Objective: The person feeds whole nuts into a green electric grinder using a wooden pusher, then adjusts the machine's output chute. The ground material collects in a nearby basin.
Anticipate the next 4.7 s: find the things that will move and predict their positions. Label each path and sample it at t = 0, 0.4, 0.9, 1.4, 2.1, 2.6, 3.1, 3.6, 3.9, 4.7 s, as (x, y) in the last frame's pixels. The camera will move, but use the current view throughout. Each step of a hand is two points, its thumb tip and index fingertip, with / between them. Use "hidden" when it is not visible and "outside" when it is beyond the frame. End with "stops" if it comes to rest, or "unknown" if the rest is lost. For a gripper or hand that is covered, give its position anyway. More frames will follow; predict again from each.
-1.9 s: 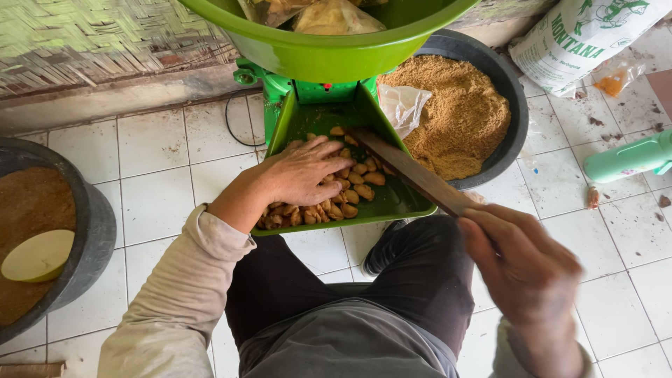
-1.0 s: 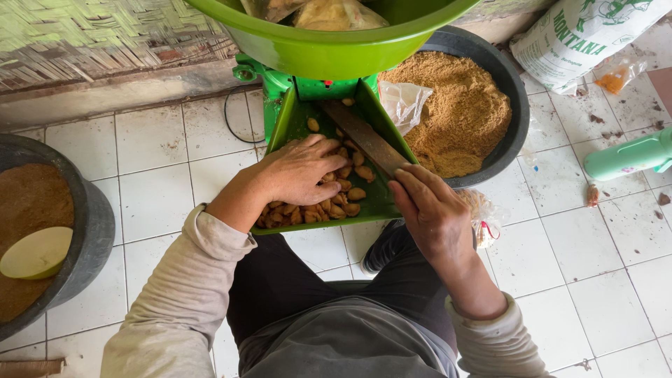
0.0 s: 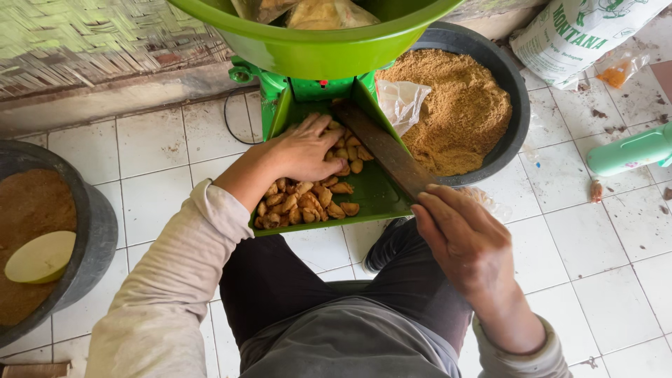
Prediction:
flat dark wooden stick: (399, 166) (385, 155) (368, 157) (404, 181) (481, 233) (402, 176) (390, 170) (383, 161) (389, 171) (367, 161)
pile of golden-brown nuts: (314, 184) (314, 186) (314, 187) (314, 190) (318, 188) (324, 192) (324, 192) (325, 191) (326, 191) (319, 194)
left hand: (343, 165)/(338, 129) (339, 174)/(338, 137) (335, 182)/(336, 148) (334, 183)/(335, 148) (354, 165)/(366, 143) (343, 193)/(356, 171) (344, 196)/(358, 170) (343, 197)/(357, 171) (342, 197)/(358, 171) (338, 202)/(358, 171)
right hand: (418, 208)/(426, 197) (393, 195)/(400, 177) (389, 197)/(395, 180) (427, 223)/(434, 211) (562, 315)/(574, 300) (426, 219)/(435, 207) (408, 214)/(416, 205) (400, 206)/(406, 196) (404, 215)/(412, 207) (375, 199)/(380, 183)

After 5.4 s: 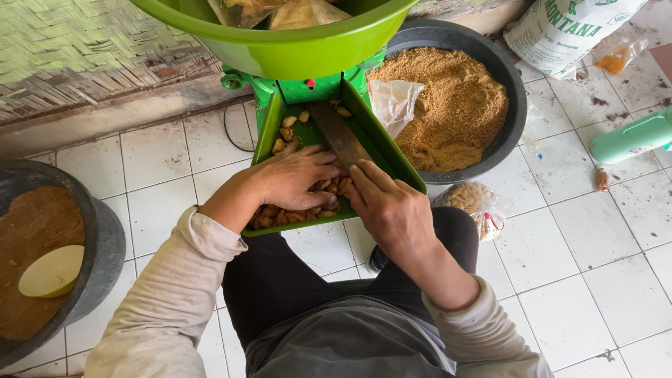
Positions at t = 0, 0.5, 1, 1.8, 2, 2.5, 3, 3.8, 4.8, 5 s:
flat dark wooden stick: (349, 150) (390, 174) (396, 173) (371, 156) (387, 172) (373, 171) (356, 163) (346, 168) (411, 185) (388, 165)
left hand: (332, 204)/(347, 171) (334, 203)/(347, 170) (335, 203)/(348, 170) (336, 203)/(350, 171) (336, 203)/(352, 170) (337, 203)/(352, 169) (338, 204)/(355, 168) (338, 203)/(348, 169) (344, 204)/(358, 172) (346, 202)/(360, 170)
right hand: (353, 189)/(355, 172) (414, 229)/(421, 216) (410, 208)/(415, 197) (383, 200)/(388, 182) (406, 211)/(412, 195) (401, 214)/(407, 200) (376, 204)/(380, 189) (360, 207)/(367, 194) (438, 216)/(449, 207) (417, 203)/(424, 196)

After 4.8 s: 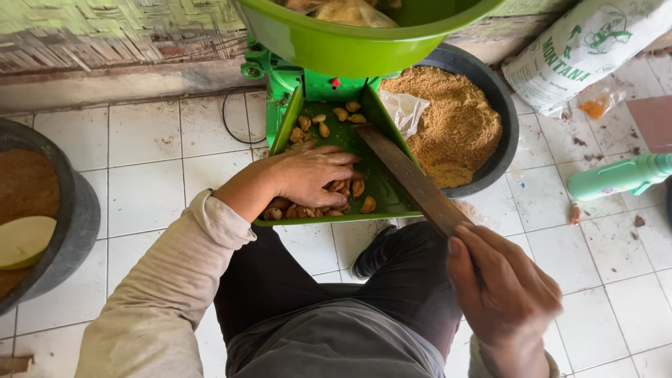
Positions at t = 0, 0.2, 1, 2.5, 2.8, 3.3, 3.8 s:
flat dark wooden stick: (423, 194) (402, 172) (397, 173) (470, 215) (426, 201) (365, 168) (365, 172)
left hand: (344, 207)/(360, 177) (346, 205)/(362, 175) (344, 208)/(362, 177) (344, 204)/(351, 171) (341, 205)/(337, 175) (344, 202)/(343, 170) (345, 201)/(343, 171)
right hand: (445, 227)/(458, 220) (425, 213)/(434, 207) (411, 208)/(420, 200) (546, 266)/(555, 266) (489, 246)/(500, 244) (393, 206)/(404, 200) (381, 208)/(390, 198)

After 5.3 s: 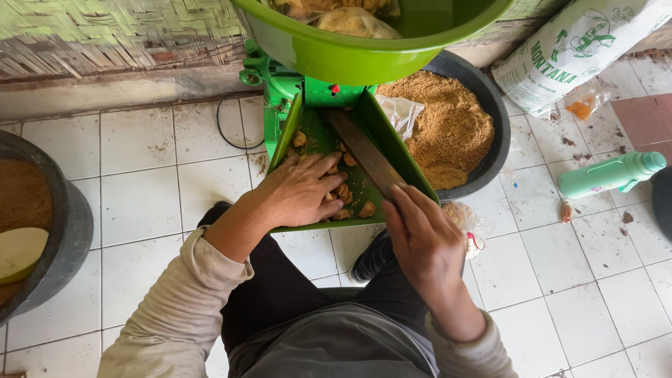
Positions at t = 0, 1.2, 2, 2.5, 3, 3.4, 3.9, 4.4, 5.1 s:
flat dark wooden stick: (374, 166) (410, 186) (391, 178) (363, 162) (388, 173) (367, 169) (396, 183) (370, 181) (357, 173)
right hand: (388, 202)/(398, 188) (464, 240)/(472, 232) (420, 209)/(428, 201) (377, 206)/(384, 191) (405, 211)/(414, 203) (378, 207)/(387, 194) (411, 218)/(422, 212) (390, 220)/(402, 208) (366, 212)/(378, 197)

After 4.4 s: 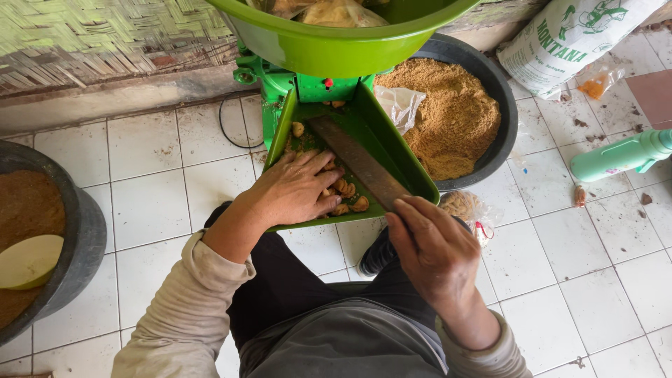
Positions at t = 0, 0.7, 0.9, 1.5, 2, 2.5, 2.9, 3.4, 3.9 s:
flat dark wooden stick: (370, 174) (356, 167) (356, 159) (428, 207) (451, 228) (456, 235) (503, 204) (389, 157) (375, 157)
pile of golden-brown nuts: (333, 191) (335, 189) (336, 191) (330, 189) (303, 188) (306, 190) (313, 192) (314, 194) (313, 185)
left hand: (339, 199)/(337, 171) (337, 200)/(335, 173) (337, 199)/(335, 171) (337, 199)/(337, 170) (317, 147)/(319, 135) (334, 169)/(344, 151) (338, 189)/(355, 167) (343, 191)/(359, 171) (352, 193)/(368, 173)
right hand: (390, 213)/(402, 201) (365, 206)/(376, 190) (363, 205)/(373, 189) (465, 241)/(481, 247) (494, 271)/(511, 273) (509, 284)/(522, 285) (604, 285)/(586, 273) (450, 185)/(451, 175) (362, 110)/(375, 121)

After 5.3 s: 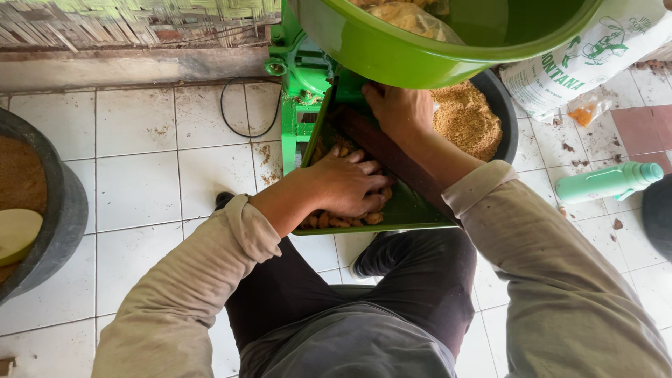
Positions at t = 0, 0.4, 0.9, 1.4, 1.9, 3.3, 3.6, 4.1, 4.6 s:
left hand: (384, 200)/(390, 178) (382, 178)/(371, 169) (224, 158)/(223, 137) (186, 183)/(193, 176) (257, 153)/(267, 149) (65, 49)/(55, 44) outside outside (301, 15)/(320, 8)
right hand: (357, 81)/(370, 70) (383, 83)/(398, 82) (554, 168)/(563, 163) (401, 218)/(399, 211) (302, 195)/(315, 189) (390, 246)/(381, 251) (380, 237)/(387, 247) (406, 244)/(414, 262) (328, 233)/(333, 240)

